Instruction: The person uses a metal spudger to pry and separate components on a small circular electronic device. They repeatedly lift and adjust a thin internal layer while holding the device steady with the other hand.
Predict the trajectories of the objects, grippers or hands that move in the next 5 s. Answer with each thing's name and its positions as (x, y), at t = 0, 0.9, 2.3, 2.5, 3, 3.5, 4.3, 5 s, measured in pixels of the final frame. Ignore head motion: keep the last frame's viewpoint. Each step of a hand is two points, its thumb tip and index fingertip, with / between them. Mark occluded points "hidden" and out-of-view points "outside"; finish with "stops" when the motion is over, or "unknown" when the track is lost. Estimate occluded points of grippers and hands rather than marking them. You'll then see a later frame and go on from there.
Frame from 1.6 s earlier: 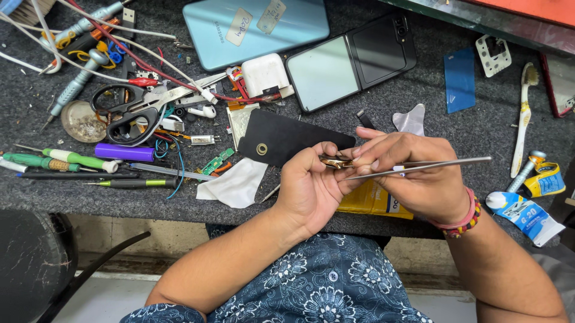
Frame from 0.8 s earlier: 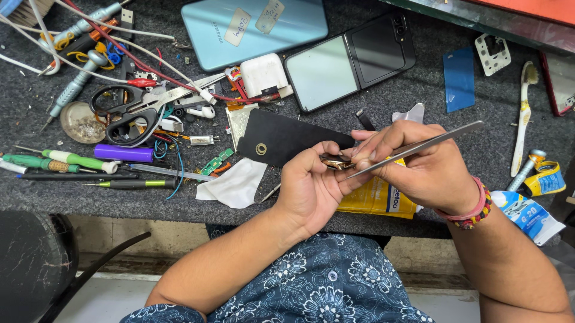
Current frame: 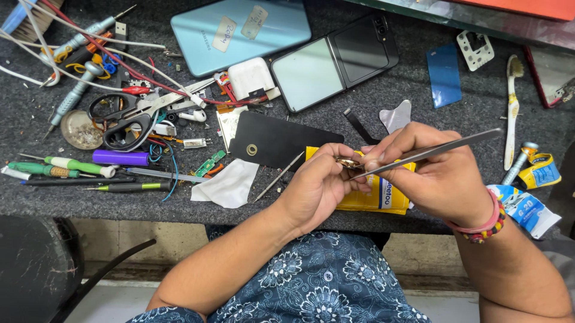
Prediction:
small round gold smartwatch body: (349, 163) (337, 161) (336, 167) (335, 168) (333, 162) (332, 161) (328, 162) (330, 166)
long metal tweezers (prying tool): (424, 154) (398, 218) (409, 206) (411, 200) (406, 216) (392, 221) (385, 213) (409, 181)
left hand: (338, 163)/(352, 155) (324, 157)/(337, 150) (325, 159)/(336, 154) (324, 160)/(336, 154) (318, 160)/(331, 152) (316, 160)/(330, 154) (312, 162)/(324, 158) (314, 162)/(327, 159)
right hand: (378, 165)/(388, 163) (360, 192)/(365, 193) (356, 184)/(369, 185) (357, 182)/(371, 183) (354, 188)/(370, 190) (358, 188)/(359, 191) (354, 187)/(355, 189) (363, 177)/(369, 176)

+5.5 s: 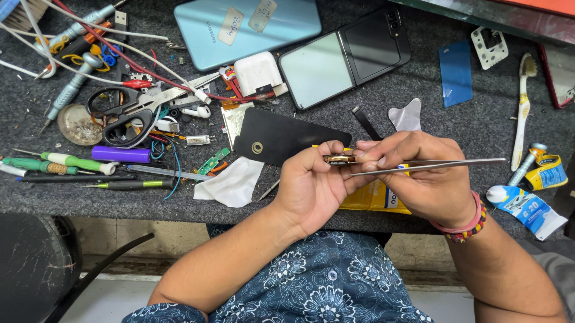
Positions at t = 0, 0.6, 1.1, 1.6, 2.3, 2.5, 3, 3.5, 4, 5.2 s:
small round gold smartwatch body: (341, 159) (340, 156) (333, 159) (332, 158) (335, 160) (336, 160) (343, 163) (350, 155) (345, 145) (345, 144)
long metal tweezers (prying tool): (428, 166) (420, 175) (396, 220) (391, 221) (420, 167) (420, 160) (437, 194) (439, 174) (415, 213) (412, 197)
left hand: (327, 161)/(337, 151) (331, 158)/(339, 147) (319, 158)/(334, 148) (320, 157)/(332, 149) (324, 160)/(335, 149) (325, 163)/(337, 149) (331, 165)/(346, 152) (339, 165)/(360, 137) (336, 151)/(356, 131) (336, 146)/(353, 130)
right hand: (372, 168)/(383, 165) (368, 171)/(378, 169) (352, 187)/(359, 192) (353, 187)/(355, 191) (374, 169)/(380, 168) (369, 168)/(382, 165) (376, 183)/(387, 183) (381, 174)/(390, 173) (367, 181)/(378, 185) (365, 169)/(377, 171)

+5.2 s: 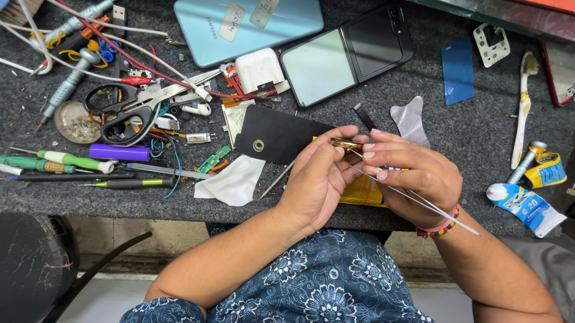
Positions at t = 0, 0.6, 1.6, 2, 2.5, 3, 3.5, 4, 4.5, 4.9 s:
long metal tweezers (prying tool): (413, 197) (402, 205) (418, 186) (415, 196) (409, 196) (422, 182) (429, 163) (428, 162) (424, 166) (420, 195)
right hand: (365, 169)/(379, 172) (362, 171)/(371, 172) (365, 170)/(382, 168) (366, 171)/(376, 169) (363, 168)/(372, 169) (369, 166)/(381, 165) (374, 159)/(387, 158) (374, 158)/(386, 157) (377, 158)/(383, 156) (367, 170)/(380, 169)

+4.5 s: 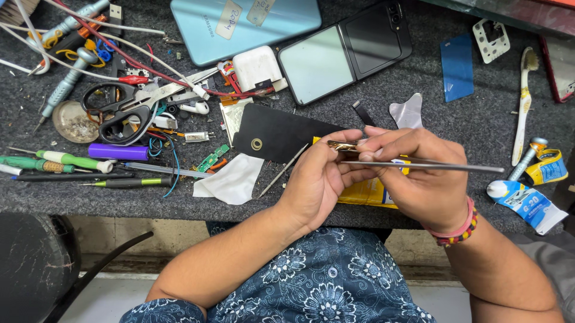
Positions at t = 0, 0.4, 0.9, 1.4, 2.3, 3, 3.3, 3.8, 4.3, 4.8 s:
long metal tweezers (prying tool): (422, 165) (419, 194) (410, 200) (423, 182) (422, 190) (419, 189) (424, 173) (428, 168) (430, 166) (432, 165)
left hand: (333, 146)/(358, 135) (331, 146)/(357, 140) (330, 149)/(356, 139) (331, 150)/(355, 143) (331, 151)/(353, 142) (332, 152)/(353, 142) (335, 155)/(355, 142) (337, 157)/(356, 144) (338, 161)/(358, 144) (337, 163)/(360, 145)
right hand: (376, 157)/(382, 156) (366, 169)/(378, 168) (365, 170)/(374, 172) (368, 168)/(381, 167) (367, 171)/(379, 171) (365, 172)/(378, 171) (377, 167)/(383, 166) (376, 168)/(383, 166) (382, 166)/(387, 165) (384, 167)/(388, 167)

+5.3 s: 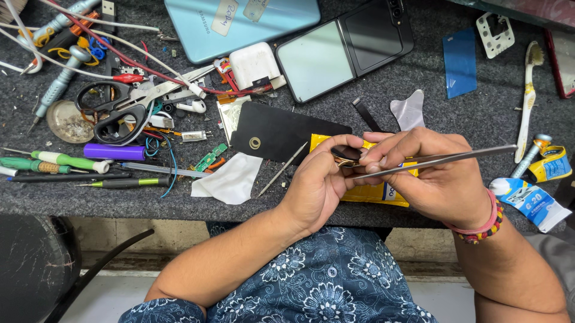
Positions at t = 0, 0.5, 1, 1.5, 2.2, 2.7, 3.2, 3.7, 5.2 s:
long metal tweezers (prying tool): (435, 161) (436, 199) (423, 215) (427, 204) (417, 209) (443, 174) (446, 174) (432, 188) (429, 205)
left hand: (336, 163)/(359, 143) (336, 158)/(362, 143) (334, 155)/(359, 142) (334, 155)/(358, 141) (333, 154)/(356, 141) (334, 143)/(363, 144) (342, 168)/(363, 140) (335, 161)/(346, 139) (328, 153)/(358, 140)
right hand: (383, 165)/(390, 164) (375, 177)/(395, 178) (367, 180)/(387, 183) (373, 176)/(392, 179) (367, 178)/(382, 181) (383, 171)/(398, 169) (382, 170)/(400, 167) (371, 172)/(383, 172) (375, 172)/(397, 177)

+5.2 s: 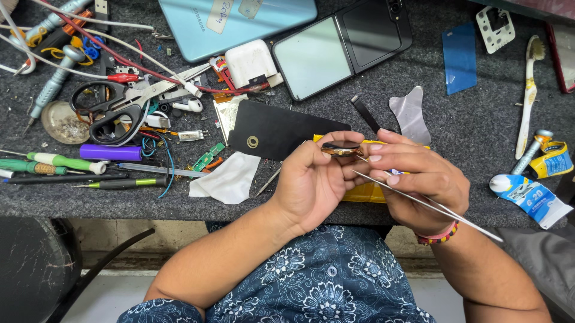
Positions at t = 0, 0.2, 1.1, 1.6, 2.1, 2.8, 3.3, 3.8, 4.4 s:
small round gold smartwatch body: (341, 148) (342, 149) hidden hidden (383, 180) (375, 174) (380, 174) (378, 167) (366, 156)
long metal tweezers (prying tool): (428, 203) (439, 198) (447, 204) (437, 208) (453, 195) (446, 194) (443, 178) (438, 206) (423, 201)
left hand: (326, 151)/(357, 137) (338, 161)/(353, 134) (363, 191)/(377, 153) (375, 195)/(391, 136) (361, 187)/(399, 137) (364, 184)/(379, 148) (359, 186)/(373, 172) (358, 185)/(372, 169) (358, 178)/(367, 158)
right hand: (373, 170)/(394, 175) (386, 172)/(408, 172) (402, 188)/(418, 181) (397, 189)/(411, 186) (404, 194)/(422, 183) (403, 190)/(415, 180) (400, 181)/(410, 171) (394, 186)/(408, 181) (381, 173)/(397, 169)

